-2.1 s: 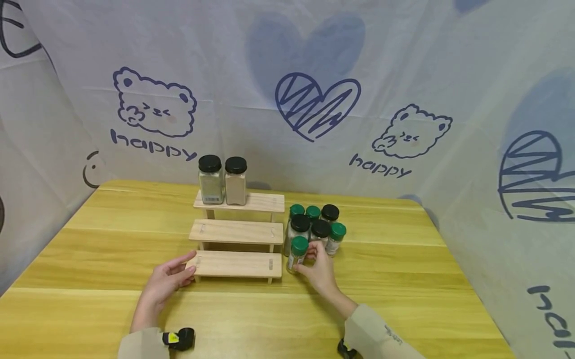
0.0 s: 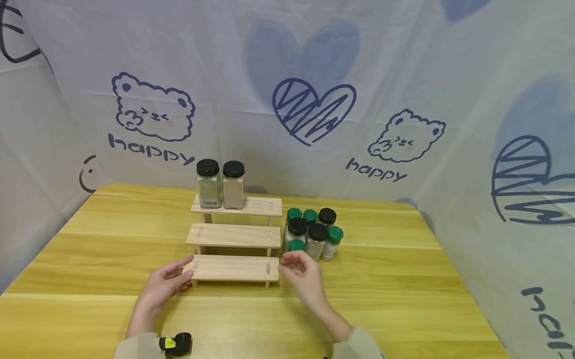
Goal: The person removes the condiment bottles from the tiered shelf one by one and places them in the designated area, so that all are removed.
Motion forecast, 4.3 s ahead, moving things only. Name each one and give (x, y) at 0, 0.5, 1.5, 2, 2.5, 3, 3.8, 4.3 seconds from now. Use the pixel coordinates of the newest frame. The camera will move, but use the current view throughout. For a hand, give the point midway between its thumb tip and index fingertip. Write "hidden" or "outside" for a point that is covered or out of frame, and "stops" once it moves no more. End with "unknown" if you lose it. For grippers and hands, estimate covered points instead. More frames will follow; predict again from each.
right hand: (279, 257) (274, 247) (259, 222) (253, 206) (243, 189) (236, 181) (239, 181) (243, 183)

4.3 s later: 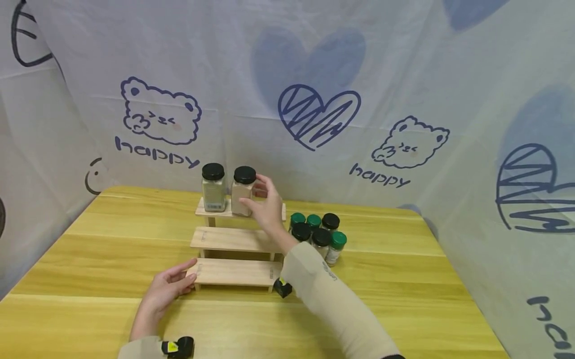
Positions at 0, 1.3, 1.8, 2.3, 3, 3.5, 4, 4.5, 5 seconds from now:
black-capped square bottle of beige powder: (243, 191) (263, 220) (275, 233) (287, 243) (310, 262) (322, 270) stops
right hand: (248, 186) (268, 213) (279, 224) (292, 236) (313, 254) (324, 260) stops

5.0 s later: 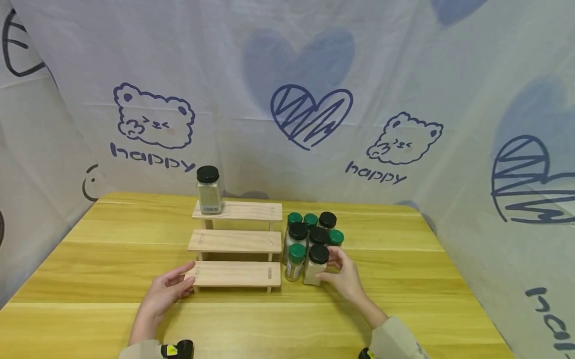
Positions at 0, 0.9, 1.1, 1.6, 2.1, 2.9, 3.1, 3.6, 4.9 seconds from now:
right hand: (317, 258) (323, 250) (323, 248) (312, 240) (286, 234) (245, 214) (238, 208) (228, 196) (215, 185)

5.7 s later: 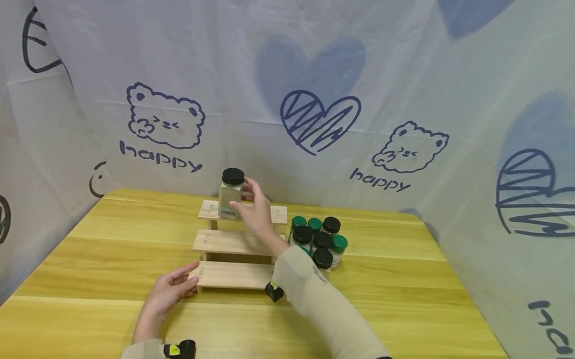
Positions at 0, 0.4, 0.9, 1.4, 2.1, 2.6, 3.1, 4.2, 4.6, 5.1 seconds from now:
black-capped square bottle of greenish powder: (231, 193) (238, 201) (250, 217) (266, 231) (284, 250) (300, 272) (318, 287) (343, 274) (341, 271) (340, 270)
right hand: (237, 189) (246, 196) (256, 212) (272, 225) (289, 246) (305, 266) (322, 278) (345, 268) (342, 264) (341, 263)

